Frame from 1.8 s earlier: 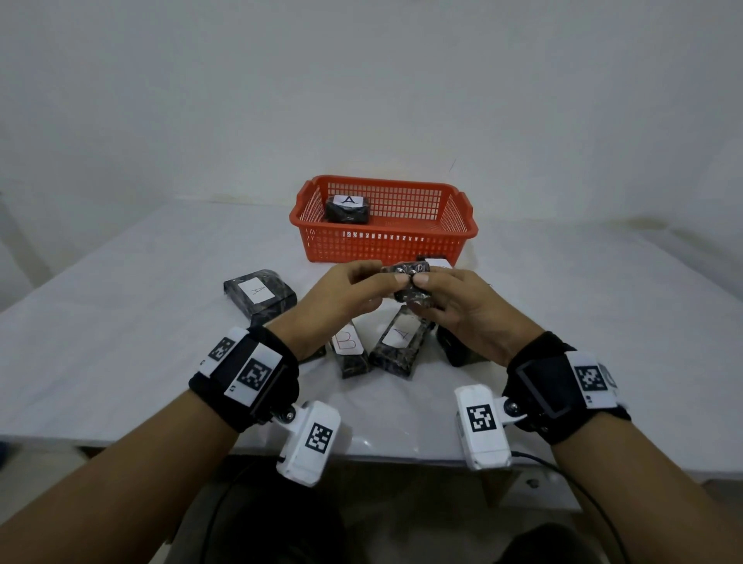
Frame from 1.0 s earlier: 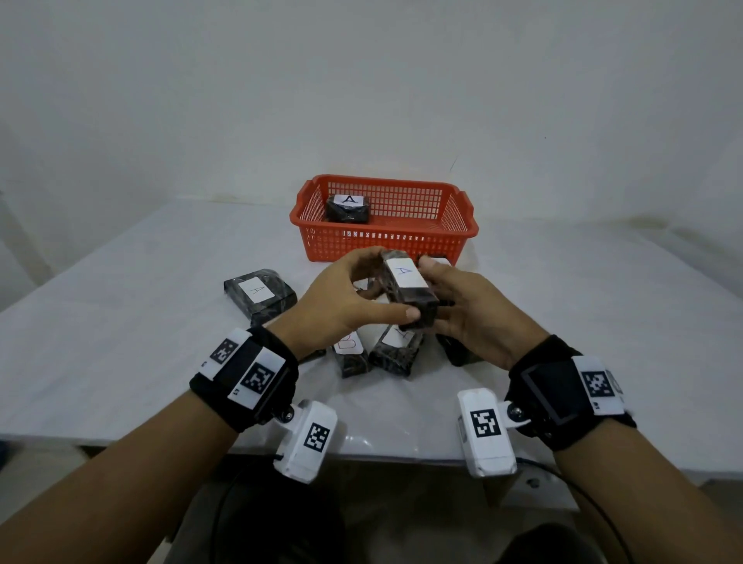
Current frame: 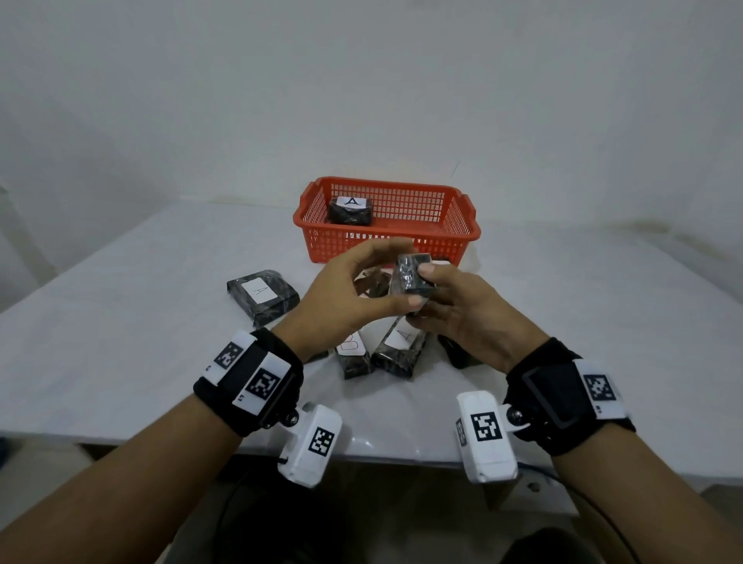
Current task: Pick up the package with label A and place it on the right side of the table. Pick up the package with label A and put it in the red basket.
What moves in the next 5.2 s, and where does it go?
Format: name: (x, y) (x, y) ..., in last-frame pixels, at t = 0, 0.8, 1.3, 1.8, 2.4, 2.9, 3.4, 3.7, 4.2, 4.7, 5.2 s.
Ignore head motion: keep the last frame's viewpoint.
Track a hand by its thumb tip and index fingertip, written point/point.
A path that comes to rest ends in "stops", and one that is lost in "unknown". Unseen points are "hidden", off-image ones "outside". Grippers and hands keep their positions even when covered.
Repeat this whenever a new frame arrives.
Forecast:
long black wrapped package labeled A: (412, 279) (427, 287) (459, 270) (630, 268) (615, 268) stops
left hand: (416, 293)/(410, 251) (425, 281)/(437, 292) (446, 247)/(464, 280) (592, 234)/(583, 254) (588, 263)/(580, 254) (586, 259)/(585, 252) (608, 224)/(589, 236) (517, 225)/(496, 215) (358, 259)/(362, 241) (347, 290)/(351, 266) (351, 279)/(361, 269)
right hand: (419, 268)/(399, 273) (437, 279)/(419, 274) (476, 297)/(470, 273) (655, 267)/(639, 278) (632, 261)/(641, 272) (633, 259)/(652, 272) (616, 234)/(628, 230) (510, 241)/(528, 206) (389, 285)/(403, 240) (373, 294)/(382, 271) (381, 279)/(381, 270)

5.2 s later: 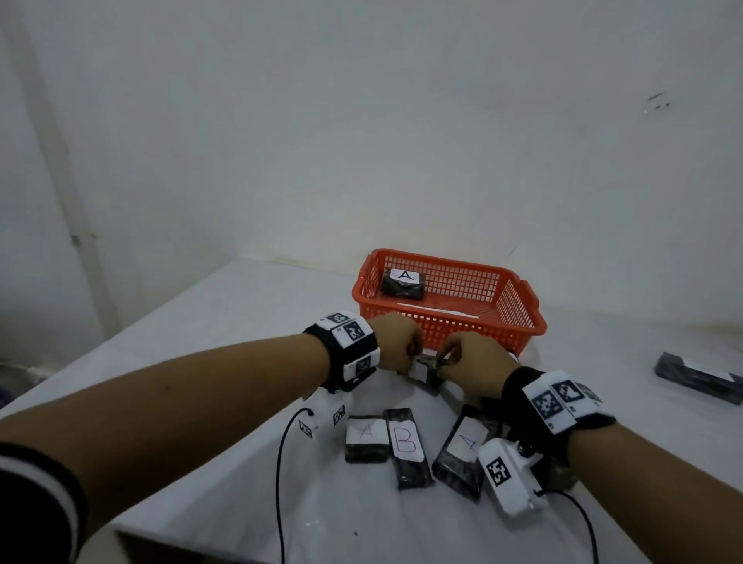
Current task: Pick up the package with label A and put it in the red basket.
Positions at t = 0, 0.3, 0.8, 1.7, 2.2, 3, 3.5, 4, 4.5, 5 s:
small dark wrapped package labeled A: (424, 371) (437, 348) (453, 342) (455, 342) (454, 344) (460, 358) (465, 365) (463, 366) (469, 367) (466, 376)
left hand: (406, 365)/(416, 354) (425, 344)/(429, 333) (438, 339)/(446, 338) (438, 348)/(448, 340) (438, 352)/(445, 345) (440, 357)/(451, 354) (449, 365)/(457, 362) (445, 368)/(451, 360) (465, 382)/(464, 353) (450, 370)/(465, 364)
right hand: (438, 369)/(438, 359) (446, 333)/(447, 330) (471, 329)/(459, 333) (474, 357)/(465, 340) (475, 356)/(464, 346) (483, 360)/(474, 352) (480, 369)/(477, 359) (482, 369)/(478, 361) (485, 370)/(477, 360) (475, 382)/(474, 364)

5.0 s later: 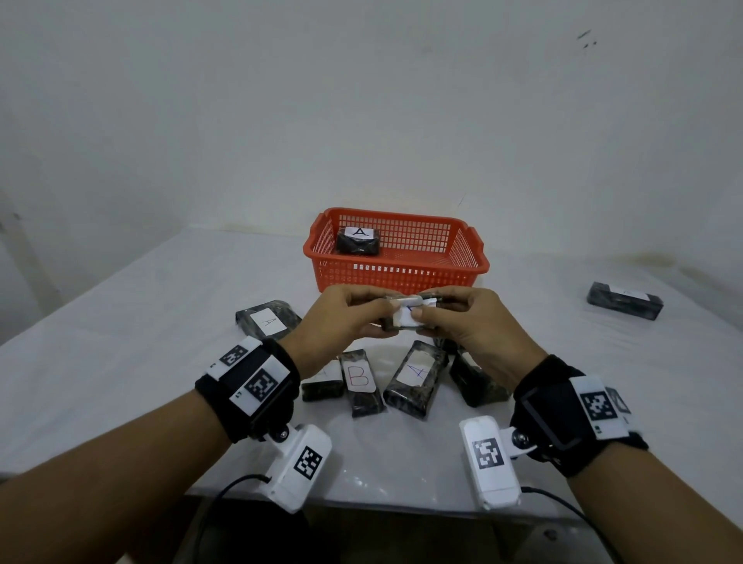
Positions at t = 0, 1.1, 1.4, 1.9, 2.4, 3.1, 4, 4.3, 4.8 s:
left hand: (392, 305)/(407, 300) (395, 323)/(402, 296) (400, 306)/(408, 297) (392, 312)/(399, 300) (387, 306)/(395, 299) (390, 329)/(404, 291) (398, 306)/(408, 295) (405, 308)/(416, 303) (404, 304)/(415, 303)
right hand: (415, 314)/(414, 298) (423, 308)/(414, 302) (432, 306)/(423, 301) (423, 301)/(415, 299) (416, 315)/(415, 300) (436, 309)/(428, 282) (425, 301)/(415, 297) (415, 318)/(409, 304) (421, 312)/(416, 297)

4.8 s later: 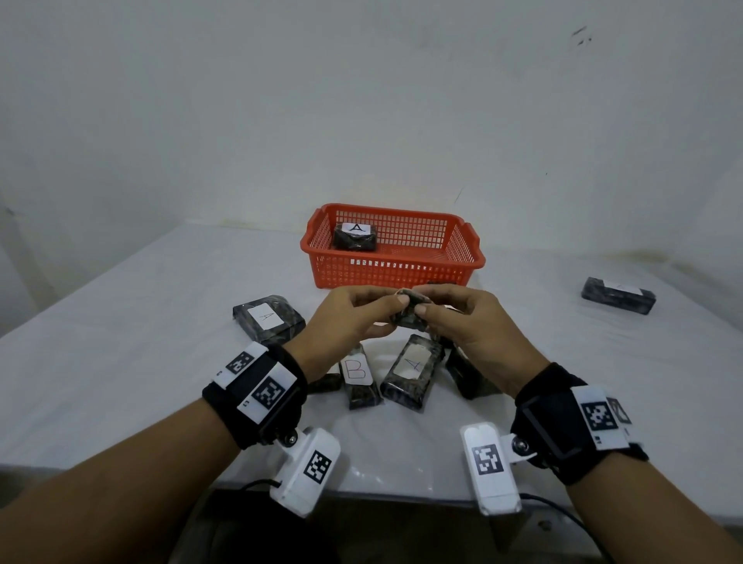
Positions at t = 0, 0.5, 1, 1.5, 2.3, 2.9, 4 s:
small dark wrapped package labeled A: (411, 308) (417, 298) (412, 300) (414, 311) (410, 313) (415, 302) (415, 243)
left hand: (400, 297)/(411, 296) (413, 316)/(411, 283) (411, 322)/(406, 288) (401, 303)/(407, 292) (410, 313)/(395, 281) (406, 300)/(406, 294) (404, 244)/(403, 237)
right hand: (417, 305)/(413, 290) (425, 295)/(428, 274) (425, 290)/(413, 298) (424, 304)/(413, 299) (421, 319)/(415, 295) (427, 288)/(431, 288) (437, 256)/(428, 241)

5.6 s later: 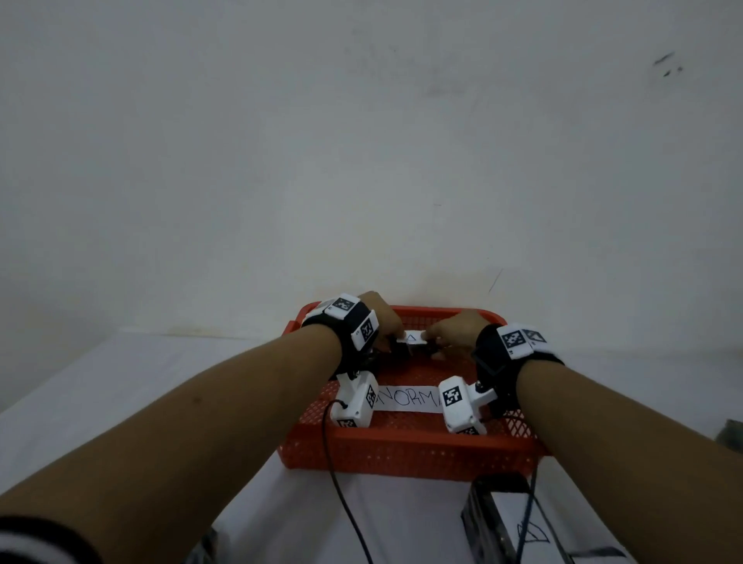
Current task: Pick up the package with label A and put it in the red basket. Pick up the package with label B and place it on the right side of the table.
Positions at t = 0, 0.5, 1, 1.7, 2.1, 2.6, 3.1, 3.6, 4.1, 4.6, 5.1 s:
small dark wrapped package labeled A: (412, 343) (407, 353) (405, 353) stops
large black wrapped package labeled B: (511, 521) (511, 521) (511, 521) (511, 521) (511, 521) (523, 545) (516, 523) (577, 529) (543, 545) (508, 488) (520, 536)
left hand: (399, 333)/(390, 331) (401, 345)/(381, 336) (392, 337)/(384, 332) (427, 309)/(398, 248) outside/(399, 473) outside outside/(483, 558) outside/(570, 540) outside outside/(495, 551) outside
right hand: (424, 341)/(430, 341) (414, 347)/(425, 348) (417, 346)/(425, 349) (454, 311)/(473, 235) outside/(505, 427) outside outside outside/(679, 562) outside outside/(561, 545) outside

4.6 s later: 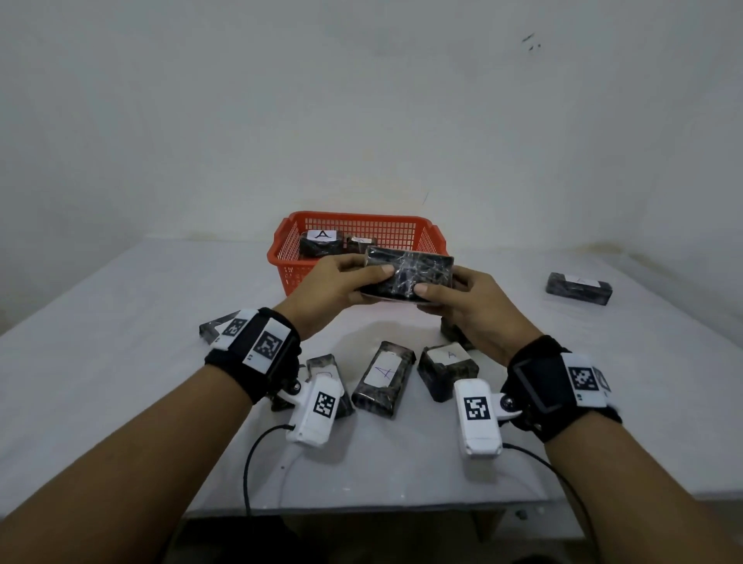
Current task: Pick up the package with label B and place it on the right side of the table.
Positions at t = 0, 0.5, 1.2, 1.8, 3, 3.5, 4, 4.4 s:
large black wrapped package labeled B: (407, 274) (410, 289) (406, 297) (407, 301) (417, 311) (417, 316) (418, 311) (423, 317)
left hand: (387, 270)/(390, 272) (389, 277)/(385, 282) (395, 295)/(390, 288) (386, 329)/(384, 280) (399, 312)/(402, 295) (398, 310)/(403, 305) (400, 312)/(404, 297) (411, 325)/(413, 304)
right hand: (417, 289)/(418, 271) (412, 290)/(410, 280) (416, 311)/(419, 287) (431, 292)/(415, 300) (438, 311)/(433, 300) (436, 314)/(430, 305) (434, 322)/(430, 308) (448, 312)/(438, 309)

